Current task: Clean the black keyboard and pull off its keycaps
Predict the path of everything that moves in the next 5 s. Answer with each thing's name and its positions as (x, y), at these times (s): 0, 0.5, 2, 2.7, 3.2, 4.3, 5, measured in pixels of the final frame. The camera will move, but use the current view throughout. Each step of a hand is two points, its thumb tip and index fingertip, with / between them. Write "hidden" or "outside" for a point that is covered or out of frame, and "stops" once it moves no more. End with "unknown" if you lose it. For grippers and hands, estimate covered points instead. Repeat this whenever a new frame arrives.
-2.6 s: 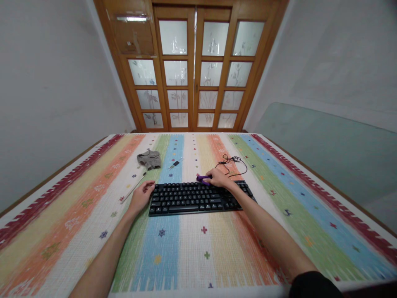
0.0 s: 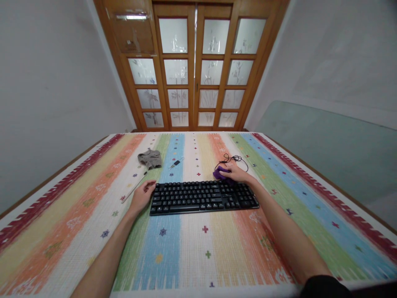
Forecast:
purple cleaning cloth: (220, 174) (221, 175) (210, 183) (203, 184) (198, 184) (193, 179) (186, 187)
right hand: (219, 174)/(222, 178) (219, 178)/(224, 180) (218, 185)/(213, 184) (211, 185)/(205, 184) (205, 185)/(201, 185) (199, 183)/(197, 181) (194, 186)/(189, 186)

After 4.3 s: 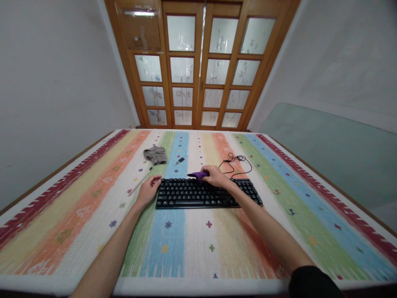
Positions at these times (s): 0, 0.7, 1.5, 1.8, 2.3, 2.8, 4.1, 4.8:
purple cleaning cloth: (198, 175) (190, 183) (186, 181) (182, 183) (175, 183) (170, 183) (161, 182) (157, 182)
right hand: (203, 180)/(201, 178) (199, 183)/(194, 182) (194, 180)/(189, 180) (190, 182)/(186, 182) (184, 181)/(180, 181) (179, 182)/(175, 181) (167, 181)/(164, 180) (162, 184)/(160, 182)

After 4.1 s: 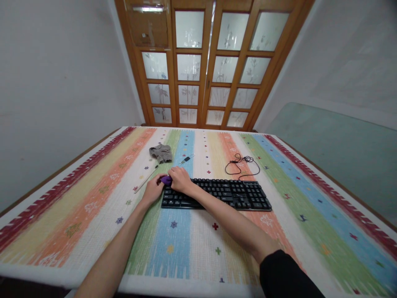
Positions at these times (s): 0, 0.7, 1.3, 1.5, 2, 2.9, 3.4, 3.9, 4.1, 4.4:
purple cleaning cloth: (166, 180) (163, 181) (168, 186) (168, 186) (173, 186) (192, 188) (203, 190) (212, 191) (216, 191) (220, 191)
right hand: (172, 180)/(169, 178) (168, 183)/(165, 181) (175, 186)/(172, 185) (175, 186)/(171, 183) (181, 187)/(178, 184) (196, 188)/(195, 188) (202, 190)/(205, 188) (210, 189)/(214, 189) (214, 189)/(219, 189) (218, 189)/(224, 189)

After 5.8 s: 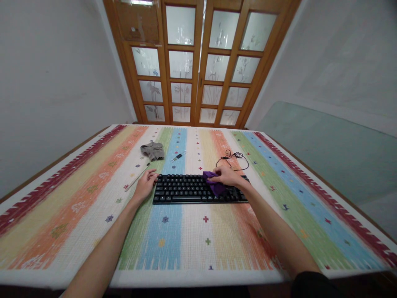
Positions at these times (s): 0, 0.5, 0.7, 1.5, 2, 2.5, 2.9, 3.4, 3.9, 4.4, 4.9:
purple cleaning cloth: (215, 183) (155, 187) (155, 188) (171, 192) (180, 193) (188, 191) (194, 193) (204, 192) (213, 191) (227, 192) (207, 182)
right hand: (209, 181)/(215, 182) (158, 188)/(158, 188) (159, 189)/(160, 189) (172, 187)/(173, 187) (180, 187)/(181, 188) (189, 187)/(189, 188) (195, 188)/(196, 189) (204, 187)/(206, 189) (214, 186)/(217, 188) (227, 188)/(230, 189) (205, 177)/(207, 179)

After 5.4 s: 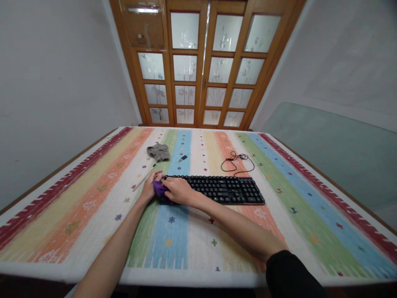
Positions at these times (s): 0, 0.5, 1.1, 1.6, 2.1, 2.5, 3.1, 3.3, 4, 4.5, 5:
purple cleaning cloth: (159, 189) (161, 194) (174, 195) (187, 198) (197, 195) (206, 197) (213, 196) (217, 196) (230, 196) (194, 193) (174, 196)
right hand: (166, 192)/(164, 189) (164, 196)/(164, 193) (177, 195)/(178, 193) (187, 196)/(189, 196) (198, 193)/(198, 193) (207, 192)/(208, 193) (217, 191)/(218, 192) (219, 192)/(221, 192) (232, 190)/(236, 191) (195, 188)/(196, 189) (175, 193)/(177, 193)

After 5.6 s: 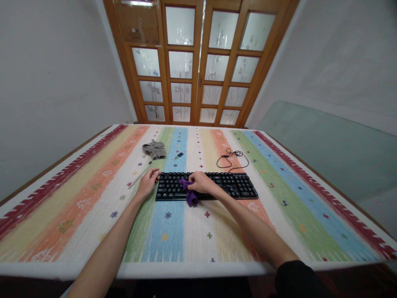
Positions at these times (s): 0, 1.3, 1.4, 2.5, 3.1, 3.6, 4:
purple cleaning cloth: (189, 192) (216, 187) (216, 185) (161, 194) (177, 196) (196, 196) (197, 196)
right hand: (190, 187)/(192, 188) (215, 184)/(217, 183) (213, 179)/(215, 180) (166, 198)/(165, 198) (183, 201)/(182, 200) (200, 200)/(200, 199) (203, 201)/(200, 201)

